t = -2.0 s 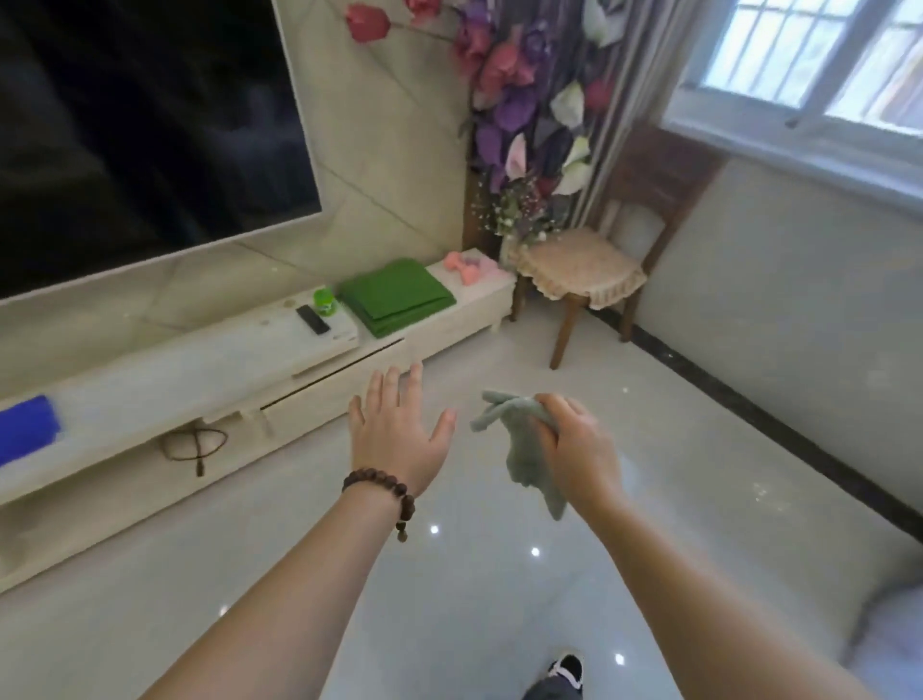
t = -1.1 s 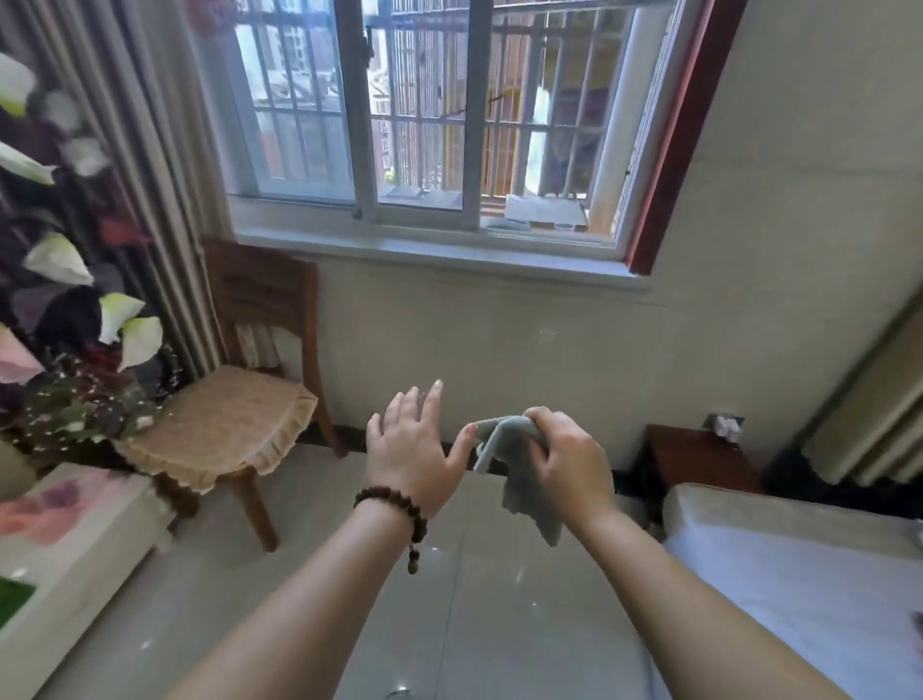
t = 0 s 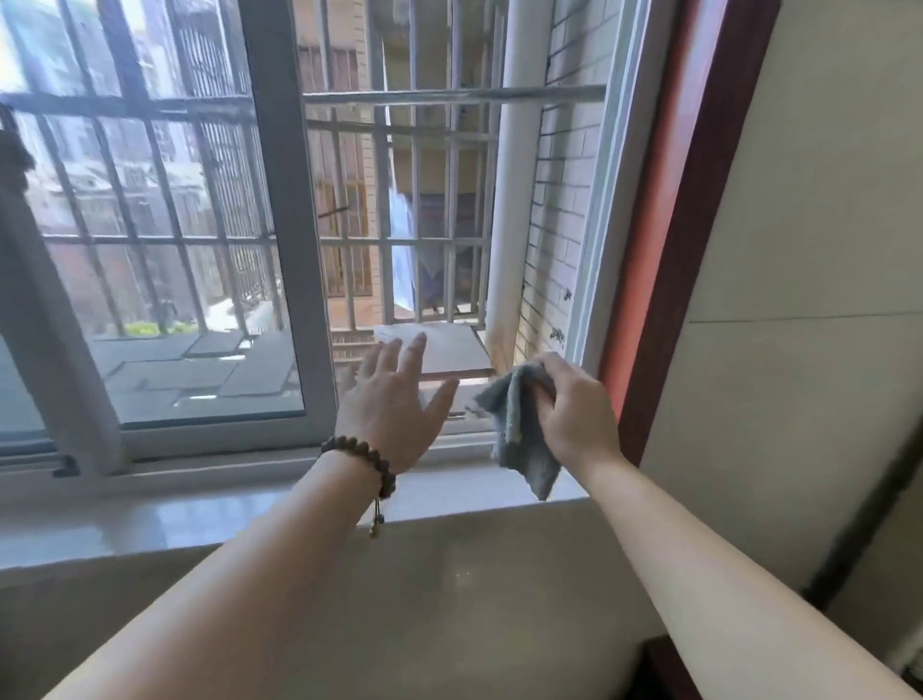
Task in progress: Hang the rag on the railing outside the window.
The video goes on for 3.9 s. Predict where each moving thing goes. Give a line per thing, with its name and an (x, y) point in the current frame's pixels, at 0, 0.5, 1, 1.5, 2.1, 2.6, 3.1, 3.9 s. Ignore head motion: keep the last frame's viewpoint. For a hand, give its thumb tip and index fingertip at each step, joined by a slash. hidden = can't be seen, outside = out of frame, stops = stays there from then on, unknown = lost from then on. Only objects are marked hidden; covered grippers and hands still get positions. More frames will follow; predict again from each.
gray-green rag: (519, 426) (511, 282) (508, 232) (502, 251) (471, 235) (503, 222) (498, 165) (489, 139)
left hand: (452, 376)/(421, 329) (477, 244)/(463, 211) (476, 200)/(479, 176) (481, 166)/(486, 170) (467, 155)/(468, 160) (433, 155)/(433, 160) (429, 83)/(426, 84) (441, 70)/(446, 73)
right hand: (535, 378)/(523, 372) (513, 232)/(505, 226) (510, 181)/(501, 179) (520, 213)/(502, 208) (504, 162)/(501, 165) (522, 119)/(524, 122) (568, 66)/(562, 66) (521, 67)/(523, 70)

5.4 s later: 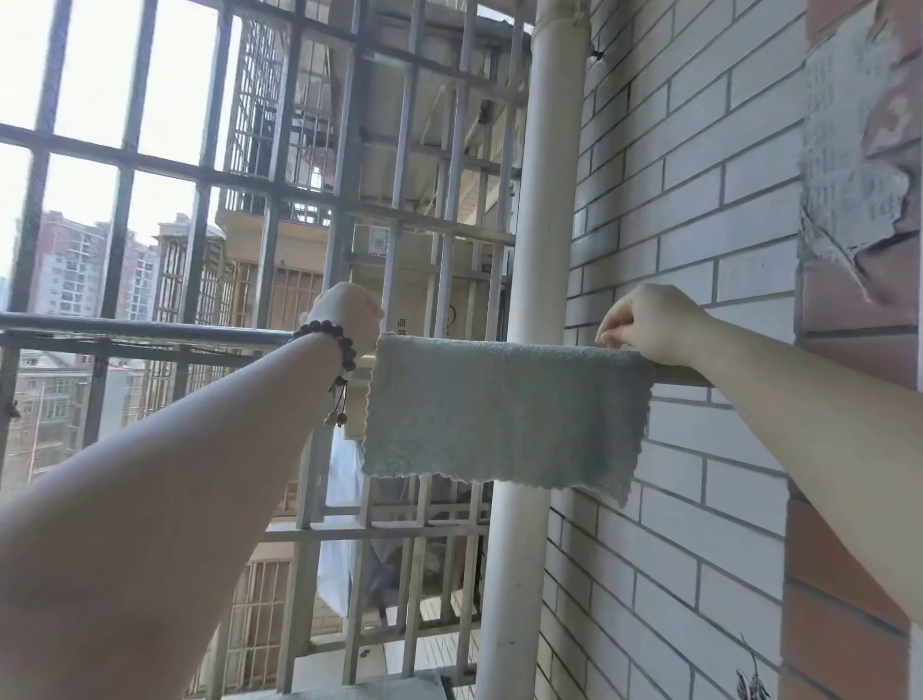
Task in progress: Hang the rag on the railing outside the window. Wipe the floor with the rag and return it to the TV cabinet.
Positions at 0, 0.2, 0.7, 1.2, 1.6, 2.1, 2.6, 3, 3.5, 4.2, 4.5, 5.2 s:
left hand: (370, 316)/(383, 323) (419, 327)/(420, 337) (397, 329)/(404, 343) (399, 404)/(408, 416) (395, 428)/(406, 441) (384, 428)/(385, 438) (386, 448)/(367, 439) (429, 575)/(397, 520) outside unknown
right hand: (601, 332)/(601, 342) (588, 343)/(587, 347) (597, 345)/(592, 353) (633, 407)/(618, 422) (629, 428)/(605, 446) (623, 466)/(615, 472) (631, 461)/(642, 458) (597, 598)/(614, 552) outside unknown

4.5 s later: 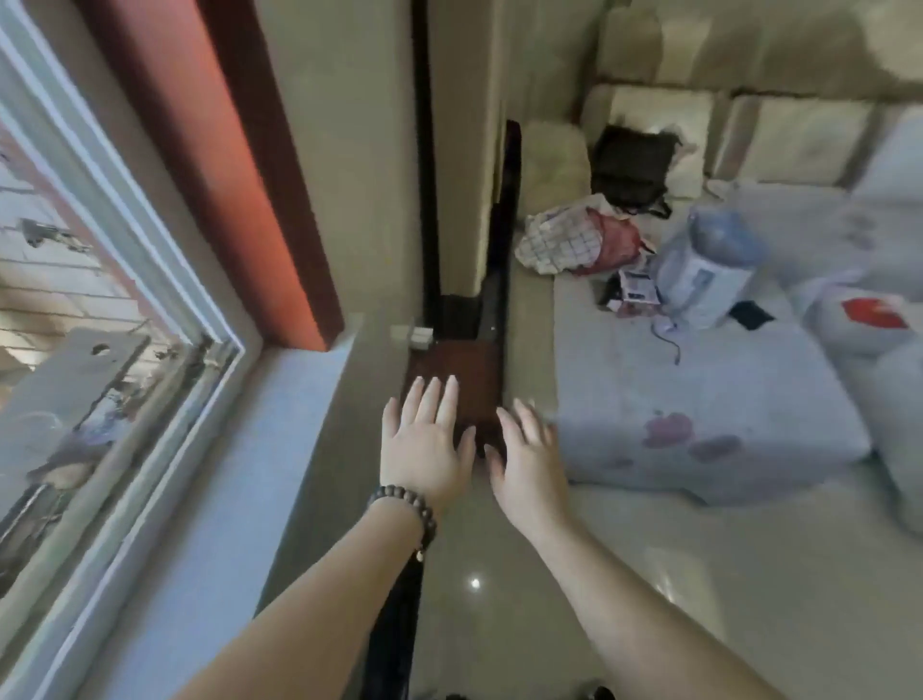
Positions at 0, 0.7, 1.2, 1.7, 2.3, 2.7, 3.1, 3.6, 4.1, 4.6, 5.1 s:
left hand: (472, 421)/(450, 369) outside outside outside outside unknown
right hand: (489, 449)/(499, 415) outside outside outside outside unknown

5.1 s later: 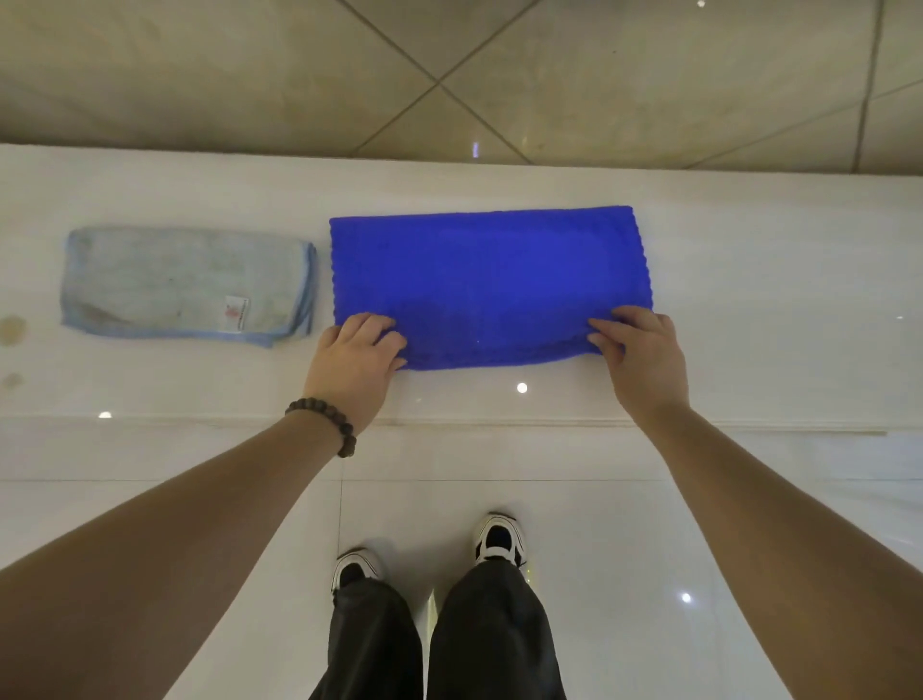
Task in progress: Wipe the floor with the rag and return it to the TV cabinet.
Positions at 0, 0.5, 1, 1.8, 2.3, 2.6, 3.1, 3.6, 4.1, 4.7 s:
bright blue cloth: (490, 287) (533, 325) (530, 326) (440, 325) (465, 323) (382, 341) (127, 583) outside outside outside
left hand: (394, 359)/(393, 347) (438, 392)/(439, 386) (431, 387)/(398, 322) (389, 405)/(345, 337) (307, 426)/(271, 360) (245, 458)/(184, 386) outside outside outside outside
right hand: (598, 334)/(597, 321) (651, 376)/(650, 377) (648, 335)/(660, 333) (376, 350)/(418, 292) (428, 350)/(427, 308) (375, 360)/(360, 323) (125, 619)/(105, 564) outside outside outside

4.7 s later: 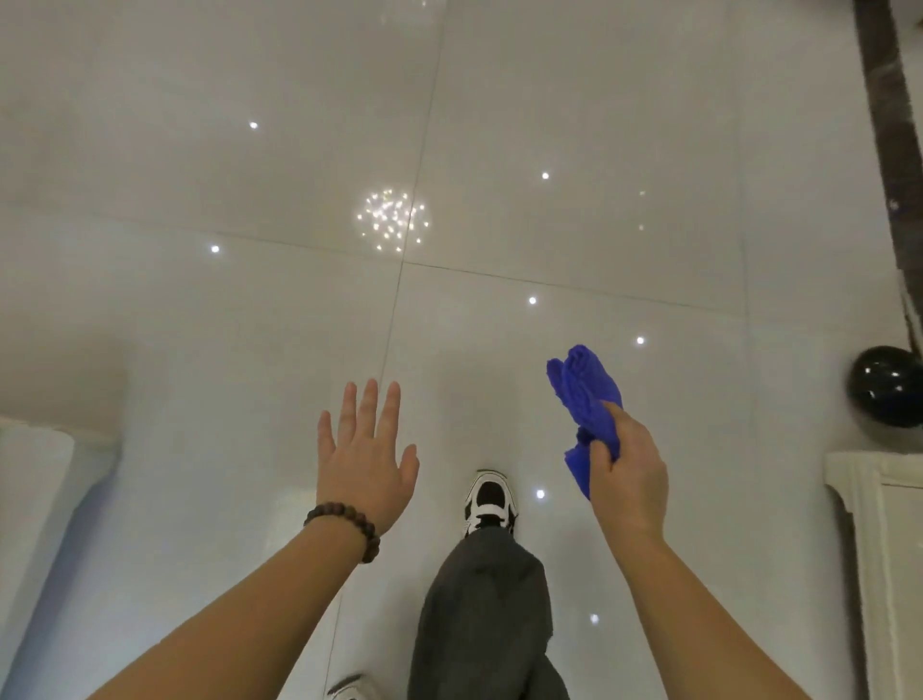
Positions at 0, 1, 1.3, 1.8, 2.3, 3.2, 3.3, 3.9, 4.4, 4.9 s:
bright blue cloth: (590, 411) (530, 342) (535, 323) (586, 288) (529, 277) (479, 206) (458, 201) (421, 259) (420, 252) (376, 174)
left hand: (415, 434)/(389, 376) (426, 326)/(405, 294) (435, 311)/(407, 278) (430, 306)/(407, 277) (424, 306)/(406, 279) (382, 260)/(362, 236) (382, 262)/(363, 236) (381, 262)/(362, 237) (308, 271)/(281, 250) (306, 272)/(280, 253)
right hand: (600, 437)/(602, 404) (498, 342)/(507, 312) (491, 310)/(517, 287) (551, 267)/(584, 260) (493, 273)/(520, 250) (453, 209)/(465, 186) (429, 200)/(446, 179) (402, 269)/(404, 239) (398, 257)/(404, 229) (349, 175)/(361, 153)

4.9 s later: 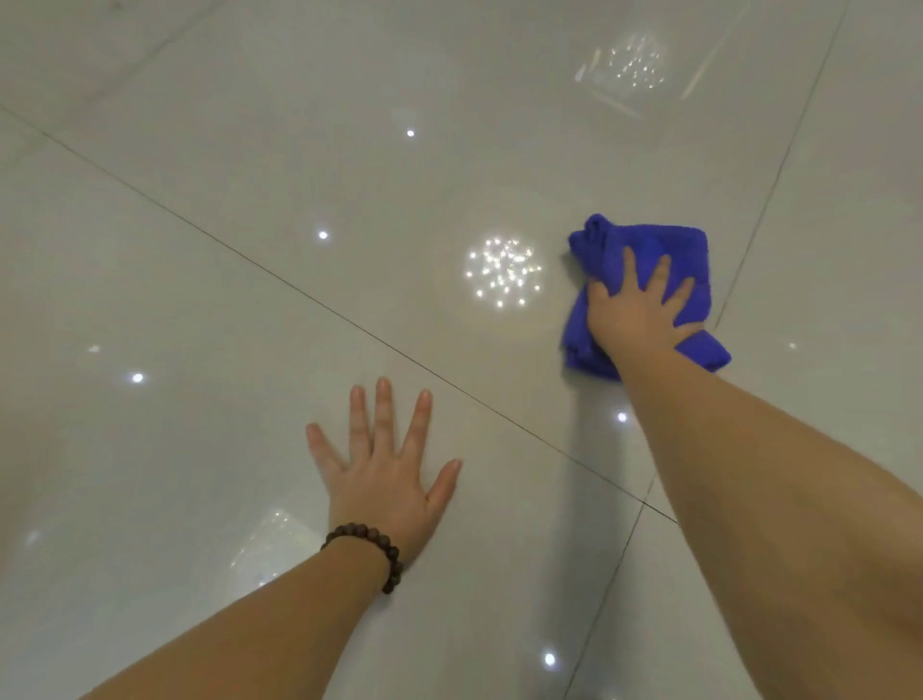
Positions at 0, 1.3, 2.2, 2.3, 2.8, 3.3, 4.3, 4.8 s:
bright blue cloth: (643, 299) outside outside outside outside outside outside outside
left hand: (451, 454)/(416, 391) (549, 517)/(513, 444) outside outside outside outside outside outside
right hand: (593, 282)/(627, 251) outside/(749, 650) outside outside outside outside outside outside

